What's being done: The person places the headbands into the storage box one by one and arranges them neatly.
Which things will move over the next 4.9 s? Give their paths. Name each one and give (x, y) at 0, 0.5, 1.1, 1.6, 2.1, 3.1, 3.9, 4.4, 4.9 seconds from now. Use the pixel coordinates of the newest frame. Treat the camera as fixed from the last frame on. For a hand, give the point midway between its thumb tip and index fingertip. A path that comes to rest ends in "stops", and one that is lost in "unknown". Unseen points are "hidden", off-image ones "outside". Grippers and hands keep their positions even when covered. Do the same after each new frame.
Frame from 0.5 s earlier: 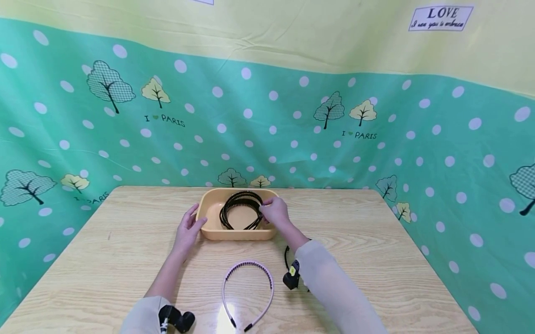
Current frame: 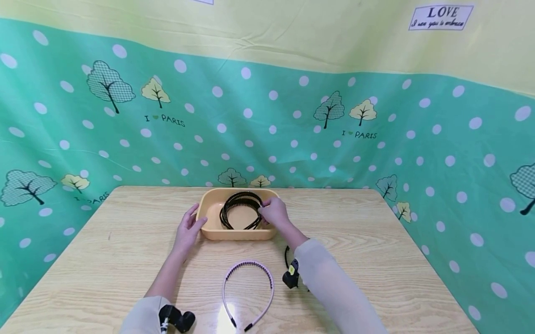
right hand: (257, 210) (258, 209) (256, 207) (258, 206) (266, 205) (286, 215) (296, 226) (302, 232) (305, 238)

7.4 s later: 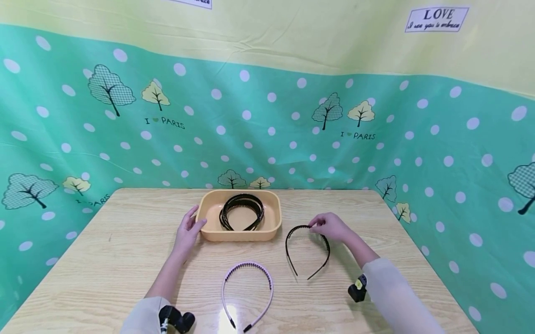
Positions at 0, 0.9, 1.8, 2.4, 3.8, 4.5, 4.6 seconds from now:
black toothed headband: (305, 226) (300, 214) (290, 206) (282, 199) (264, 181) (259, 179) (257, 180)
right hand: (308, 230) (302, 218) (291, 209) (283, 202) (267, 183) (262, 182) (260, 183)

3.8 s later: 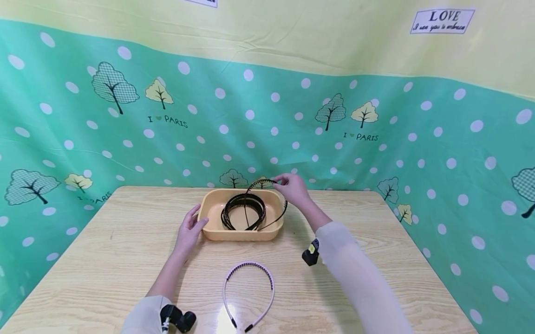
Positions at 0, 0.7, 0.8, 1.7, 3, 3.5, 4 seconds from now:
black toothed headband: (267, 181) (261, 179) (260, 180) (253, 184) (249, 187) (249, 189) (248, 191)
right hand: (270, 183) (264, 182) (263, 183) (255, 188) (251, 188) (253, 192) (256, 195)

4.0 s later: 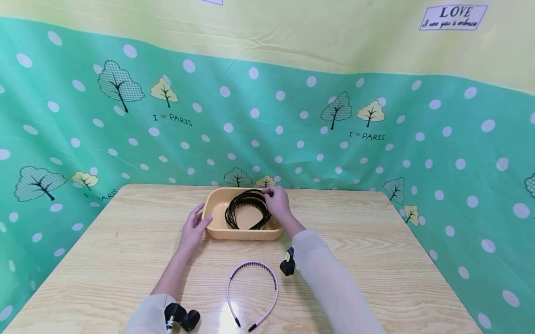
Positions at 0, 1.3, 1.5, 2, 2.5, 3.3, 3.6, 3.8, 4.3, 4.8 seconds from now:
right hand: (260, 194) (257, 197) (257, 197) (258, 196) (260, 195) (263, 205) (265, 208) (265, 212) (264, 223) (263, 233)

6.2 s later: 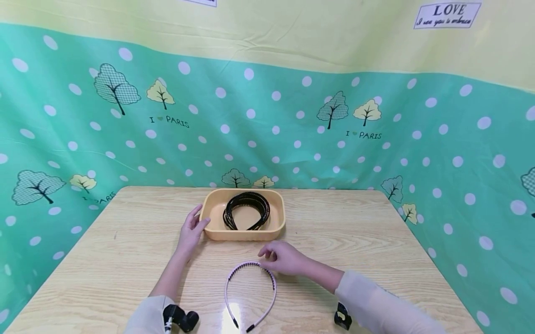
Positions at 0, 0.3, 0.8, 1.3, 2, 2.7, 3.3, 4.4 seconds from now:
lavender headband with black tips: (251, 263) (251, 263) (251, 263) (251, 264) (255, 260) (257, 247) (257, 237) (257, 217)
right hand: (256, 263) (258, 265) (257, 269) (257, 271) (259, 266) (261, 253) (264, 243) (265, 223)

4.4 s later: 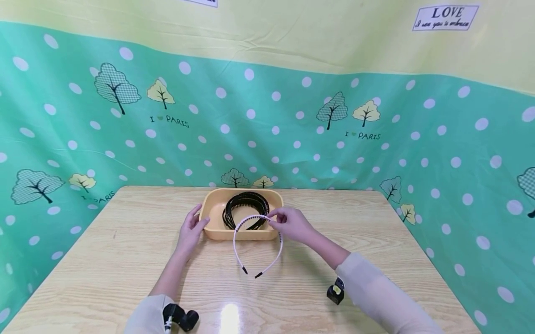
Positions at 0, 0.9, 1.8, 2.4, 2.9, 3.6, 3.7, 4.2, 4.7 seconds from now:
lavender headband with black tips: (257, 216) (255, 207) (253, 200) (254, 193) (254, 190) (255, 184) (255, 184) stops
right hand: (265, 223) (263, 213) (261, 206) (262, 200) (262, 195) (263, 190) (263, 190) stops

